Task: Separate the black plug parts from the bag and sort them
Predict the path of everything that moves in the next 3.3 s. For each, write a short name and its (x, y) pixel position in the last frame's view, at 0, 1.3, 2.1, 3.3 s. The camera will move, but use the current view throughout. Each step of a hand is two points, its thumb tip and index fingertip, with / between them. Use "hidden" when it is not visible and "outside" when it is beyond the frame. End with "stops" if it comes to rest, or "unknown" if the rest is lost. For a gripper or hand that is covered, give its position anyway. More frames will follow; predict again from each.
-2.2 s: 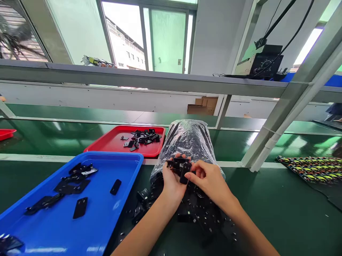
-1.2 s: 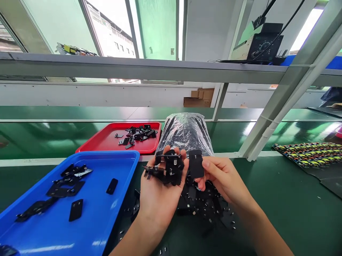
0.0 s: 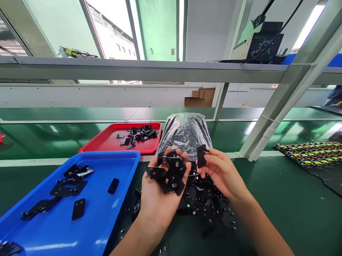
handful of black plug parts: (169, 174) (186, 174) (191, 176) (176, 181)
flat black plug plate with pins: (201, 156) (223, 154) (215, 151) (236, 166)
flat black plug plate with pins: hidden (205, 164) (200, 150) (209, 161)
left hand: (162, 160)/(168, 151) (182, 161)/(187, 156) (188, 158)/(197, 152) (172, 160)/(186, 151)
right hand: (203, 157)/(202, 160) (210, 158)/(218, 166) (202, 149)/(203, 158) (217, 158)/(214, 170)

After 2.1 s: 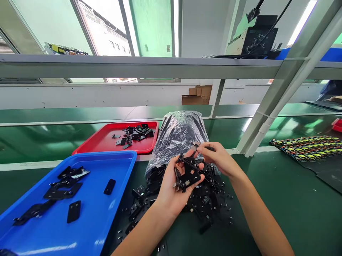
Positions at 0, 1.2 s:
handful of black plug parts: (187, 174) (170, 181)
flat black plug plate with pins: (210, 149) (231, 163)
flat black plug plate with pins: (195, 148) (204, 159)
left hand: (183, 156)/(193, 151) (167, 160)/(180, 150)
right hand: (197, 147)/(198, 156) (211, 156)/(209, 168)

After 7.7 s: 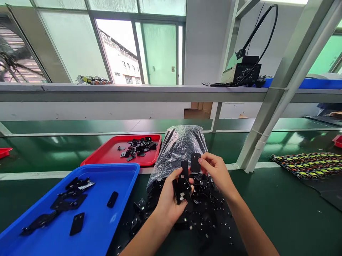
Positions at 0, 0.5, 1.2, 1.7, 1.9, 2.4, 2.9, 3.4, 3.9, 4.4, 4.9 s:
handful of black plug parts: (182, 186) (174, 186) (185, 186) (185, 184) (180, 181) (176, 182) (173, 182) (175, 186) (178, 186) (180, 184) (178, 181)
flat black plug plate with pins: hidden hidden (203, 158) (203, 156) (199, 161) (198, 165) (199, 174) (201, 175) (199, 175) (193, 180) (189, 182)
flat black plug plate with pins: (196, 163) (203, 169) (190, 169) (192, 157) (186, 162) (184, 162) (187, 167) (188, 167) (188, 169) (184, 173) (181, 175)
left hand: (182, 169)/(186, 171) (176, 171)/(181, 168) (187, 168)/(191, 174) (186, 167)/(191, 168) (181, 163)/(184, 170) (180, 163)/(182, 168) (178, 162)/(181, 165) (181, 163)/(184, 171) (183, 164)/(188, 173) (184, 166)/(185, 170) (180, 164)/(180, 168)
right hand: (197, 159)/(201, 167) (207, 164)/(204, 173) (193, 163)/(194, 159) (194, 158)/(199, 159) (189, 164)/(196, 166) (189, 164)/(195, 174) (188, 174)/(196, 182) (187, 175)/(191, 185) (186, 175)/(191, 186) (183, 179)/(184, 177) (186, 181)/(178, 173)

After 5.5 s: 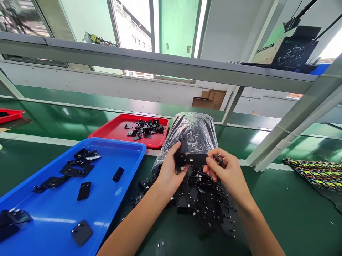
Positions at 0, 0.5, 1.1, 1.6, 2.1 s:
handful of black plug parts: (181, 156) (174, 150) (174, 151) stops
flat black plug plate with pins: (219, 161) (198, 180) (198, 184) (196, 187) (198, 190)
flat black plug plate with pins: (196, 160) (179, 171) (178, 175) (177, 179) (178, 180)
left hand: (180, 144)/(181, 148) (172, 140)/(175, 145) (173, 141)/(176, 147) stops
right hand: (203, 159)/(206, 163) (182, 181)/(186, 191) (180, 188)/(186, 205) (179, 191)/(186, 209) (178, 195)/(186, 208)

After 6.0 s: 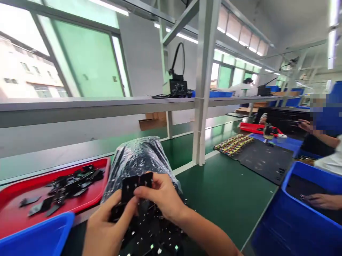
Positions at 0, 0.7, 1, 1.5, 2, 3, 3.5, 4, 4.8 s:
handful of black plug parts: hidden (113, 222) (112, 224) (117, 215) (116, 215) (115, 211) (115, 210) (112, 215) (104, 204)
flat black plug plate with pins: (145, 182) (140, 188) (141, 191) (140, 188) (140, 188) (139, 186) (138, 186) (129, 183) (118, 177)
flat black plug plate with pins: hidden (126, 194) (125, 195) (127, 191) (126, 191) (125, 191) (125, 190) (115, 187) (104, 182)
right hand: (130, 196)/(137, 192) (137, 197)/(138, 211) (138, 200)/(143, 215) (138, 194)/(145, 207) (137, 194)/(147, 208) (137, 193)/(148, 205) (135, 192)/(146, 204) (118, 244)/(138, 242) (139, 210)/(136, 200)

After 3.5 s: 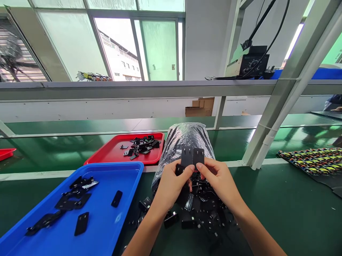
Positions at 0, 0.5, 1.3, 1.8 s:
handful of black plug parts: (180, 170) (177, 173) (171, 162) (173, 162)
flat black plug plate with pins: (199, 159) (190, 153) (181, 145) (183, 146)
flat black plug plate with pins: (187, 158) (179, 152) (171, 145) (173, 145)
left hand: (194, 165)/(192, 172) (187, 159)/(182, 167) (181, 152)/(176, 160) (185, 154)/(177, 160)
right hand: (197, 163)/(204, 177) (181, 196)/(197, 204) (197, 179)/(195, 170) (180, 169)/(182, 183)

